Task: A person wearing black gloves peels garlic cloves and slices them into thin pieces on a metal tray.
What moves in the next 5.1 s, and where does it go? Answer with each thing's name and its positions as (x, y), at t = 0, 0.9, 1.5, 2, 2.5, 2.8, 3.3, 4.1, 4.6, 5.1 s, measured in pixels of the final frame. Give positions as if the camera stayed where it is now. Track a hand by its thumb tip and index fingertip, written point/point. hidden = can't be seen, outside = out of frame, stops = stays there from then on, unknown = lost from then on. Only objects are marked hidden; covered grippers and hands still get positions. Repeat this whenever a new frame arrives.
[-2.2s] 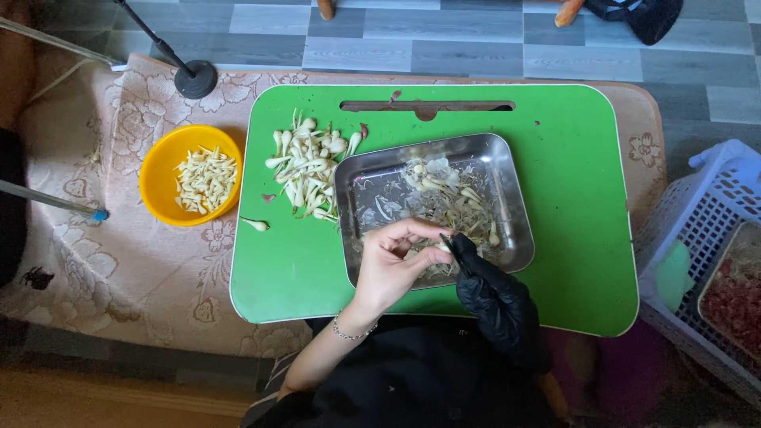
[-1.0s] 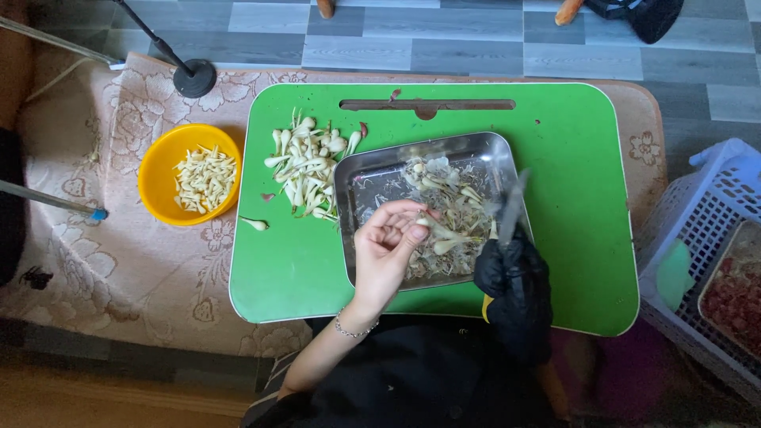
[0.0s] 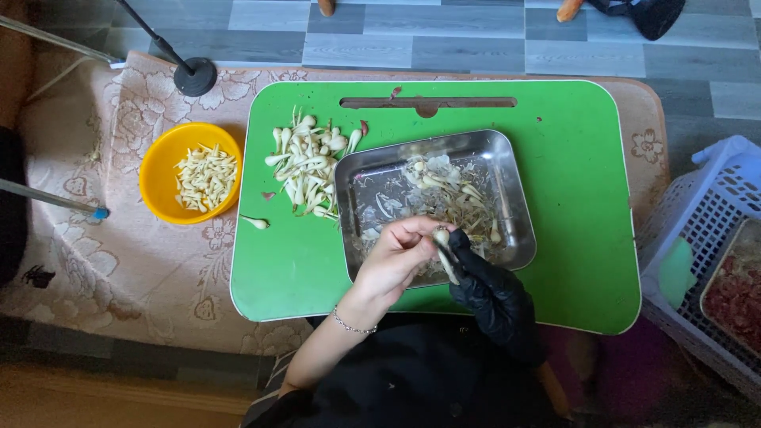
small knife with yellow handle: (452, 258) (469, 242) (449, 251) (452, 252) (465, 249) (446, 259) (442, 252) (451, 258) stops
white garlic clove with stem: (442, 243) (431, 227) (427, 210) (437, 206) (436, 209) (439, 210) (433, 213) (435, 216) (436, 216) (441, 212)
left hand: (434, 241)/(446, 231) (425, 216)/(436, 194) (419, 197)/(437, 180) (425, 197)/(445, 174) (434, 207)/(446, 176) (432, 204)/(448, 178) (427, 208)/(438, 187) (429, 211)/(440, 193) (432, 210)/(441, 189) (438, 216)/(452, 185)
right hand: (451, 278)/(455, 246) (476, 250)/(450, 237) (460, 275)/(442, 233) (463, 266)/(452, 247) (473, 263)/(460, 237) (456, 284)/(444, 239) (457, 285)/(446, 241) (457, 277)/(445, 249) (465, 277)/(448, 245) (466, 273)/(441, 262)

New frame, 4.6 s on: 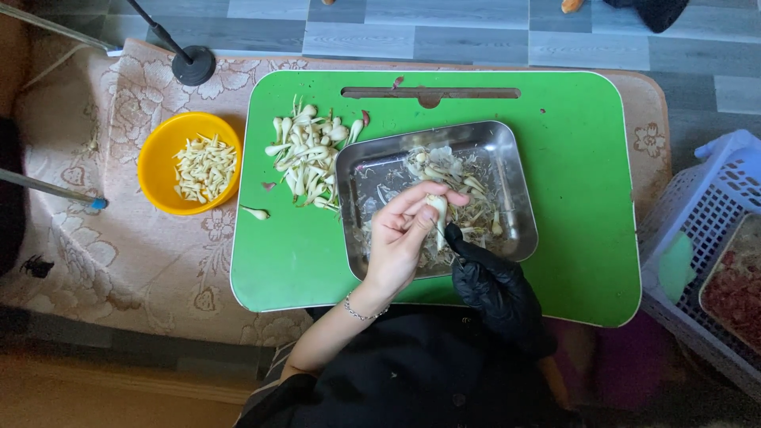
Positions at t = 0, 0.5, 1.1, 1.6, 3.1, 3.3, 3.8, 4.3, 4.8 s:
small knife with yellow handle: (454, 253) (457, 253) (450, 249) (445, 247) (450, 244) (456, 249) (478, 239) (449, 247) (462, 249)
right hand: (468, 273)/(451, 239) (469, 268)/(443, 257) (465, 285)/(457, 231) (461, 280)/(455, 253) (462, 278)/(449, 235) (464, 262)/(451, 230) (480, 254)/(476, 218) (466, 265)/(455, 226) (474, 260)/(463, 233)

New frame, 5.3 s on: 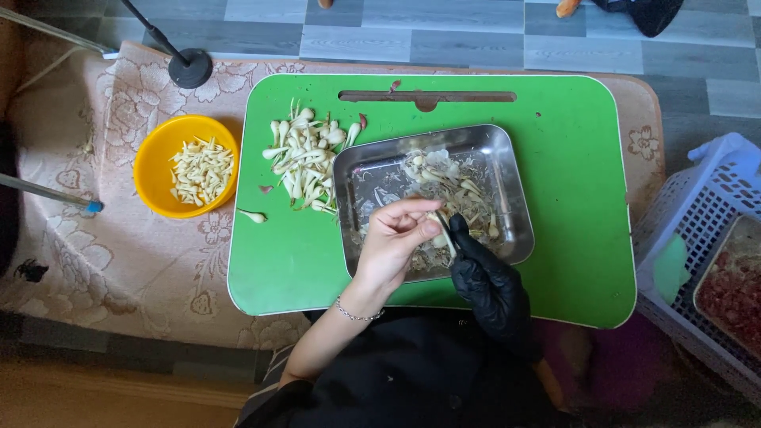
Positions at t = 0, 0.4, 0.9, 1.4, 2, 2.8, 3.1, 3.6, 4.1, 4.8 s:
small knife with yellow handle: (454, 241) (458, 244) (458, 246) (457, 246) (462, 241) (460, 239) (457, 240) (460, 239) (466, 237) (474, 237)
right hand: (452, 268)/(455, 233) (465, 261)/(458, 220) (467, 264)/(458, 235) (460, 263)/(454, 225) (472, 265)/(454, 230) (463, 261)/(453, 227) (464, 258)/(449, 228) (467, 258)/(447, 238) (473, 253)/(451, 243) (482, 258)/(461, 227)

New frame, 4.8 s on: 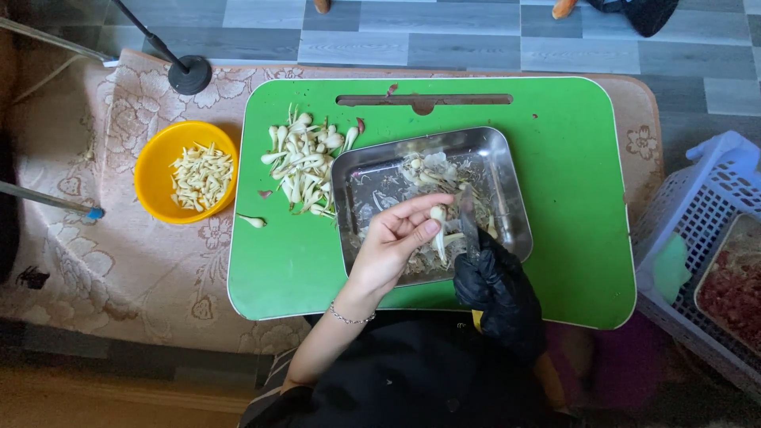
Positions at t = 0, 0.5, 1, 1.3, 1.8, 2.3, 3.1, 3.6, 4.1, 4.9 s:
small knife with yellow handle: (472, 238) (485, 229) (486, 235) (510, 223) (452, 256) (451, 253) (447, 239) (473, 210) (476, 237) (471, 228)
white garlic clove with stem: (439, 221) (435, 223) (441, 227) (428, 220) (441, 233) (444, 237) (444, 235) (437, 235) (440, 219) (441, 224)
left hand: (438, 229)/(448, 198) (434, 226)/(446, 197) (451, 242)/(457, 221) (437, 232)/(440, 209) (448, 251)/(448, 217) (450, 258)/(450, 222) (451, 246)/(458, 236) (445, 243)/(456, 223) (434, 231)/(417, 221) (452, 232)/(423, 230)
right hand: (481, 259)/(460, 228) (494, 249)/(481, 247) (495, 254)/(477, 225) (509, 245)/(499, 214) (462, 276)/(462, 224) (460, 271)/(457, 235) (460, 259)/(459, 237) (481, 224)/(475, 202) (475, 259)/(487, 199) (466, 259)/(489, 217)

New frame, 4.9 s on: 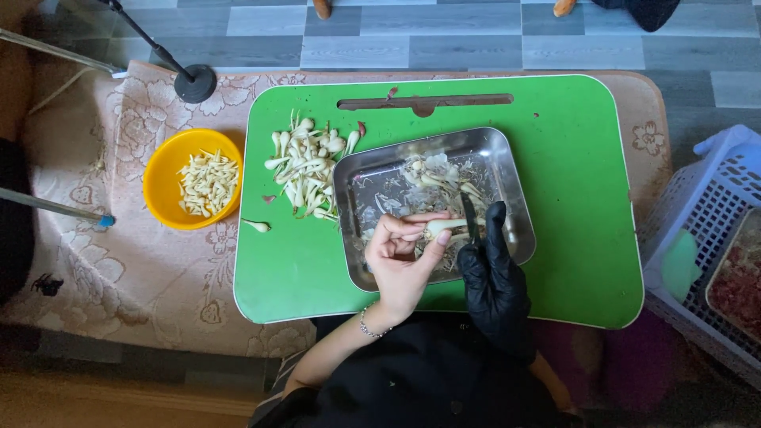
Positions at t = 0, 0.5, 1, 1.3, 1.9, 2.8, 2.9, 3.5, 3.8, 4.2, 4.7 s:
small knife with yellow handle: (472, 229) (476, 230) (476, 231) (471, 227) (461, 236) (448, 249) (449, 248) (456, 251) (456, 245) (454, 246) (454, 251)
left hand: (452, 234)/(423, 232) (449, 233)/(421, 233) (444, 229)/(415, 228) (447, 232)/(425, 229) (446, 231)/(436, 216) (444, 253)/(451, 215) stops
right hand: (467, 261)/(489, 219) (463, 252)/(487, 219) (473, 266)/(496, 216) (465, 251)/(491, 210) (475, 268)/(491, 212) (461, 273)/(457, 241) (462, 273)/(458, 240) (470, 270)/(462, 239) (468, 273)/(460, 242) (452, 274)/(459, 246) (447, 277)/(456, 248)

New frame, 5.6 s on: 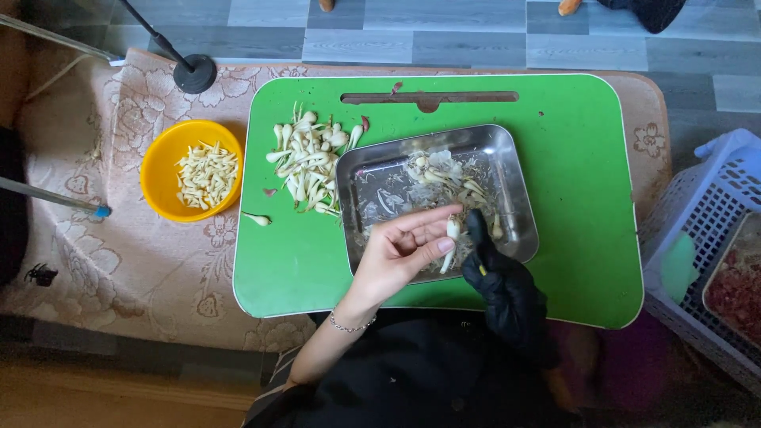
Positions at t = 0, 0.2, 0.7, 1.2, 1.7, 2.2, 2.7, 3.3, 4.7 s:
small knife with yellow handle: (479, 259) (451, 247) (454, 237) (484, 239) (451, 250) (449, 256) (447, 250) (450, 241) (448, 235)
left hand: (451, 248)/(454, 207) (450, 251)/(455, 211) (453, 252)/(459, 213) (446, 245)/(456, 210) (450, 257)/(457, 221) (455, 258)/(461, 220) (454, 259)/(460, 222) (453, 256)/(466, 225) (437, 243)/(443, 218)
right hand: (482, 255)/(467, 239) (461, 264)/(474, 211) (464, 273)/(474, 242) (481, 261)/(488, 236) (462, 275)/(475, 232) (464, 278)/(472, 240) (467, 273)/(464, 239) (471, 270)/(469, 246) (476, 248)/(475, 218)

